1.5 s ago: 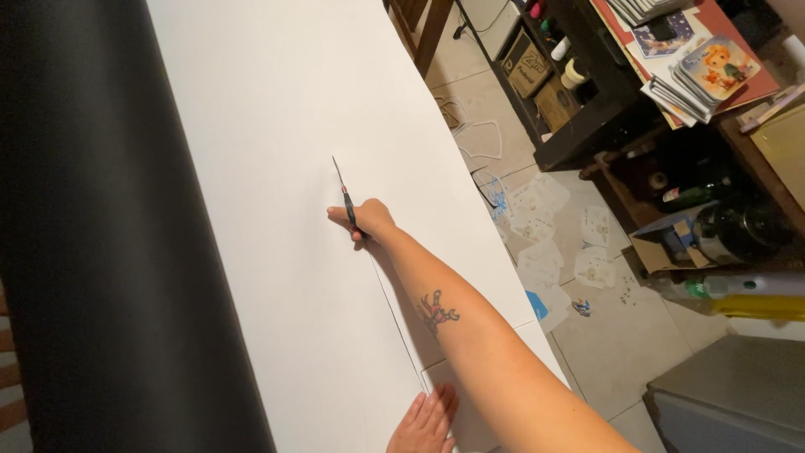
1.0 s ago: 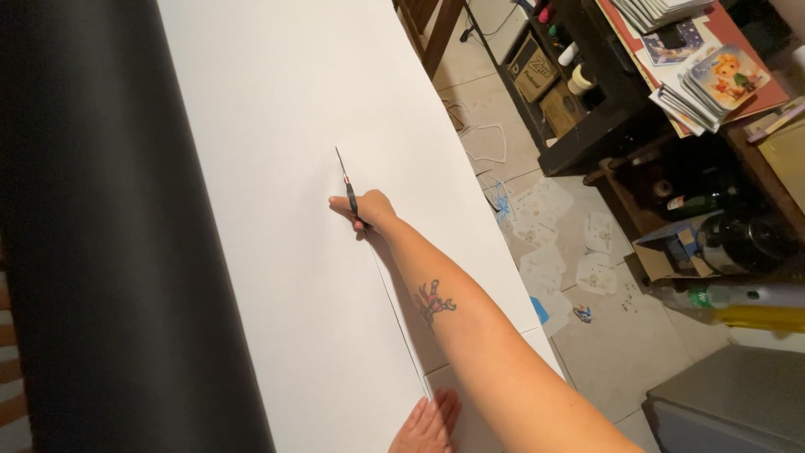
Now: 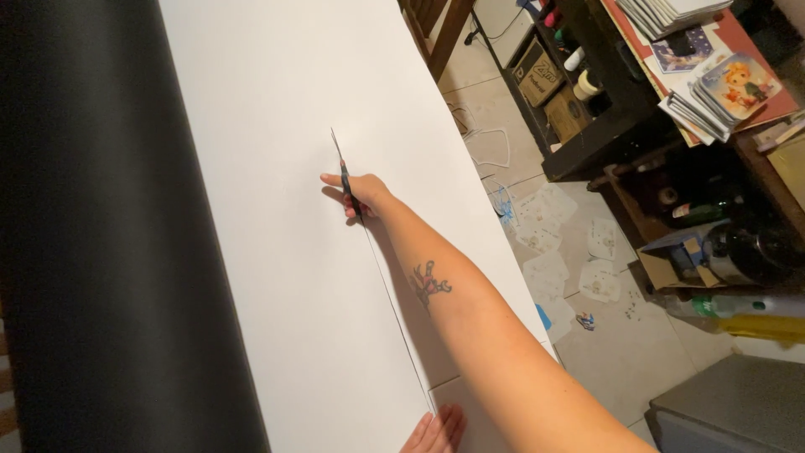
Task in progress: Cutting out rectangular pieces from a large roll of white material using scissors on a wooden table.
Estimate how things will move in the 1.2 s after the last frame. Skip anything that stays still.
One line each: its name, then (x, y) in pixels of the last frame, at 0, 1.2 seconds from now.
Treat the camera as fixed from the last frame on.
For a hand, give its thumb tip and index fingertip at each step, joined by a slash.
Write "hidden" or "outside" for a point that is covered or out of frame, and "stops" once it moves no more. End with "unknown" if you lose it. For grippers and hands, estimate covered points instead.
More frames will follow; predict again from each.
black-handled scissors: (345, 175) (340, 159)
left hand: (451, 440)/(462, 415) (423, 427)/(442, 410)
right hand: (319, 179)/(344, 195) (315, 164)/(345, 177)

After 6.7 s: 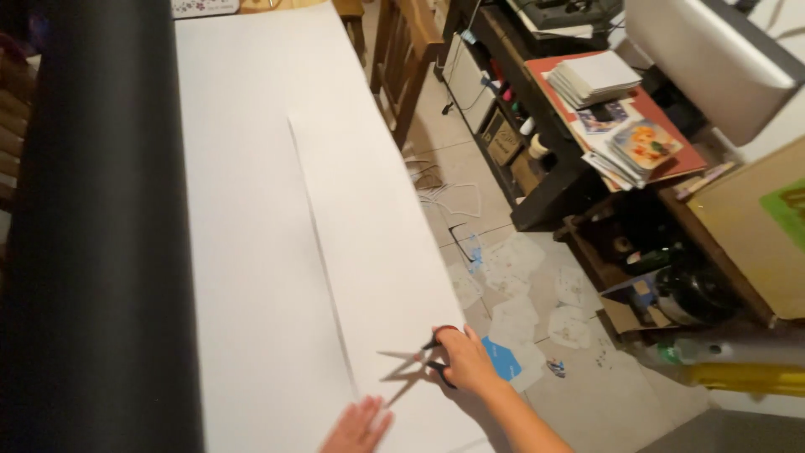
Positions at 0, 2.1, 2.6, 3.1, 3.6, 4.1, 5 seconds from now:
black-handled scissors: (424, 359) (342, 63) (342, 63) (345, 70) (344, 65) (323, 70) (298, 121)
small white rectangular template: (418, 400) (325, 145) (329, 148) (331, 147) (336, 142) (320, 125) (341, 113)
left hand: (376, 430)/(392, 412) (383, 220)/(359, 223) (351, 118)/(330, 114) (345, 114)/(323, 107) (345, 117)/(324, 107) (329, 127)/(303, 123) (320, 180)/(295, 169)
right hand: (434, 371)/(436, 346) (350, 80)/(349, 76) (346, 82)/(346, 78) (352, 90)/(353, 85) (351, 86)/(352, 80) (322, 88)/(328, 72) (268, 110)/(286, 142)

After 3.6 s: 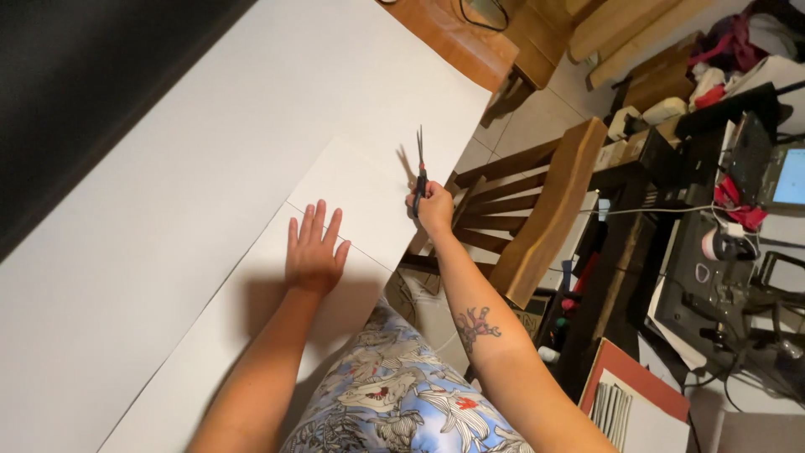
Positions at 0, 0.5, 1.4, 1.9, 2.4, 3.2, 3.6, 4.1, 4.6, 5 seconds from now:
black-handled scissors: (421, 175) (353, 206) (254, 240) (270, 204) (277, 204) (285, 193) (288, 194) (295, 183) (301, 169) (308, 162)
small white rectangular template: (357, 205) (339, 197) (374, 208) stops
left hand: (349, 241)/(339, 210) (317, 241)/(292, 211) (250, 279)/(241, 240) (209, 297)/(211, 258) (233, 268)/(212, 240) (267, 248)/(255, 224) (272, 243)/(251, 223) (279, 255)/(250, 225) stops
right hand: (404, 201)/(413, 196) (325, 227)/(359, 209) (224, 202)/(220, 243) (249, 186)/(245, 223) (252, 197)/(247, 228) (265, 177)/(261, 212) (266, 181)/(267, 213) (274, 169)/(274, 200) (282, 154)/(281, 187) (288, 146)/(286, 180)

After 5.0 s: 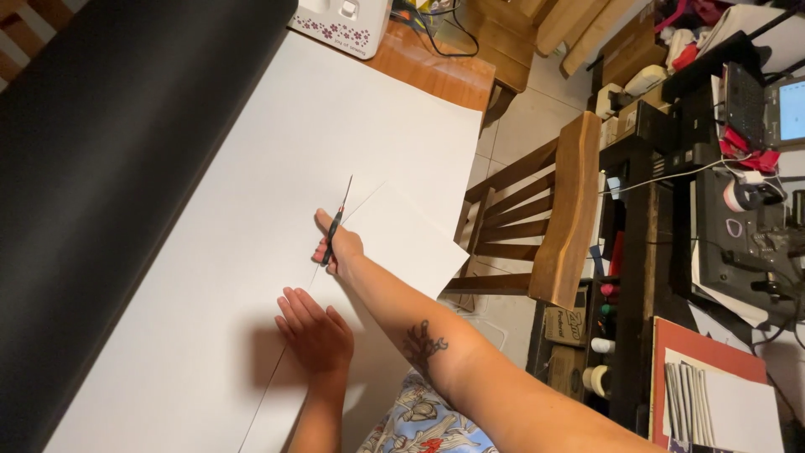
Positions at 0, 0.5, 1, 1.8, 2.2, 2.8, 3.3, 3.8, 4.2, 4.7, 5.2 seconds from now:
black-handled scissors: (337, 220) (338, 217) (343, 208) (348, 190) (348, 188) (353, 177) (356, 167) (359, 154) (361, 151) (363, 147) (365, 138)
right hand: (317, 210)/(322, 241) (319, 206)/(326, 234) (323, 199)/(333, 226) (329, 179)/(336, 208) (329, 181)/(336, 204) (333, 168)/(343, 193) (338, 157)/(344, 182) (341, 144)/(346, 174) (343, 141)/(348, 170) (346, 139)/(352, 163) (349, 130)/(356, 153)

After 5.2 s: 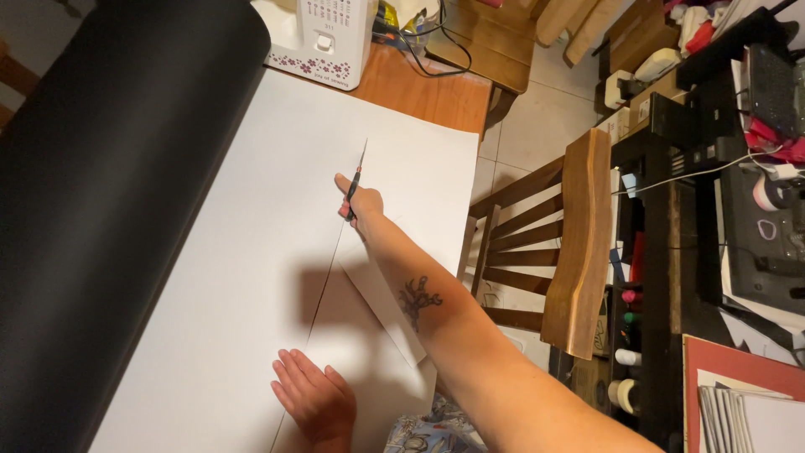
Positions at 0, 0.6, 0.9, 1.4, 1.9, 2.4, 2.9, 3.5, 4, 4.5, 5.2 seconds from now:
black-handled scissors: (355, 181) (361, 169) (363, 155) (363, 152) (365, 145) (367, 137) (370, 127) (397, 186) (417, 187) (436, 147) (494, 188)
small white rectangular template: (392, 298) (392, 298) (392, 298) (392, 298) (392, 298) (392, 298) (392, 298) (392, 298) (422, 278) (432, 240) (453, 275)
long white strip of material: (371, 425) (371, 425) (371, 425) (371, 425) (371, 425) (371, 425) (371, 425) (371, 425) (350, 402) (357, 406) outside
left hand: (325, 369)/(294, 353) (327, 368)/(294, 353) (327, 368)/(295, 353) (325, 368)/(295, 353) (325, 366)/(296, 351) (325, 369)/(294, 351) (326, 370)/(294, 352) (328, 369)/(298, 351) (371, 394)/(339, 380) (404, 353)/(375, 332) outside
right hand: (336, 174)/(346, 198) (340, 166)/(353, 189) (344, 146)/(350, 174) (345, 144)/(351, 168) (348, 140)/(353, 162) (349, 132)/(355, 156) (352, 117)/(360, 141) (391, 209)/(410, 193) (421, 204)/(432, 187) (430, 168)/(450, 155) (478, 204)/(493, 200)

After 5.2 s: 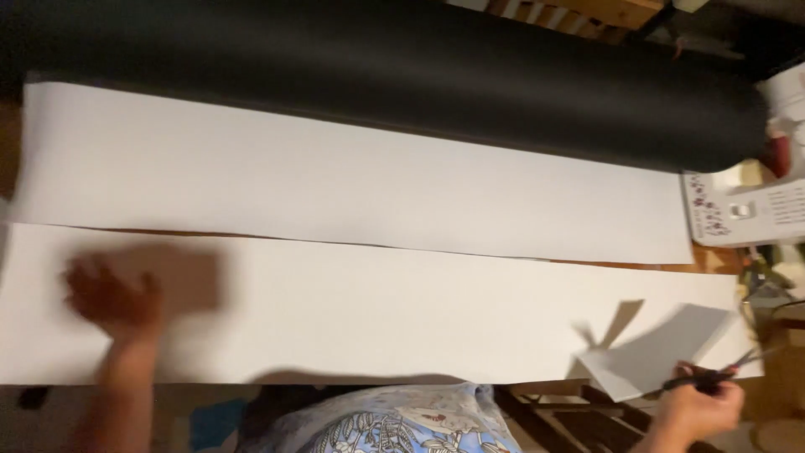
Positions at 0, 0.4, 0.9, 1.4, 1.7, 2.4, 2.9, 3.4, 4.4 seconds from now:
black-handled scissors: (717, 375) (482, 387) outside (194, 306) (154, 285) (104, 279) (103, 285) outside (102, 413)
small white rectangular template: (657, 351) (396, 353) outside (12, 337) (32, 304) outside outside outside (5, 292)
long white strip of material: (365, 315) (375, 315) (315, 305) (360, 327) (265, 309) (100, 326) stops
left hand: (154, 269)/(101, 254) (10, 280)/(11, 295) (49, 283)/(43, 273) (57, 283)/(50, 266) outside/(27, 263) outside/(13, 259) outside/(10, 261) (88, 335)/(105, 292) (85, 333)/(108, 292)
right hand: (686, 366)/(704, 378) (471, 379)/(484, 377) (257, 447)/outside (130, 318)/(165, 311) (136, 299)/(152, 294) (100, 307)/(108, 283) (95, 304)/(116, 287) outside (50, 439)/outside

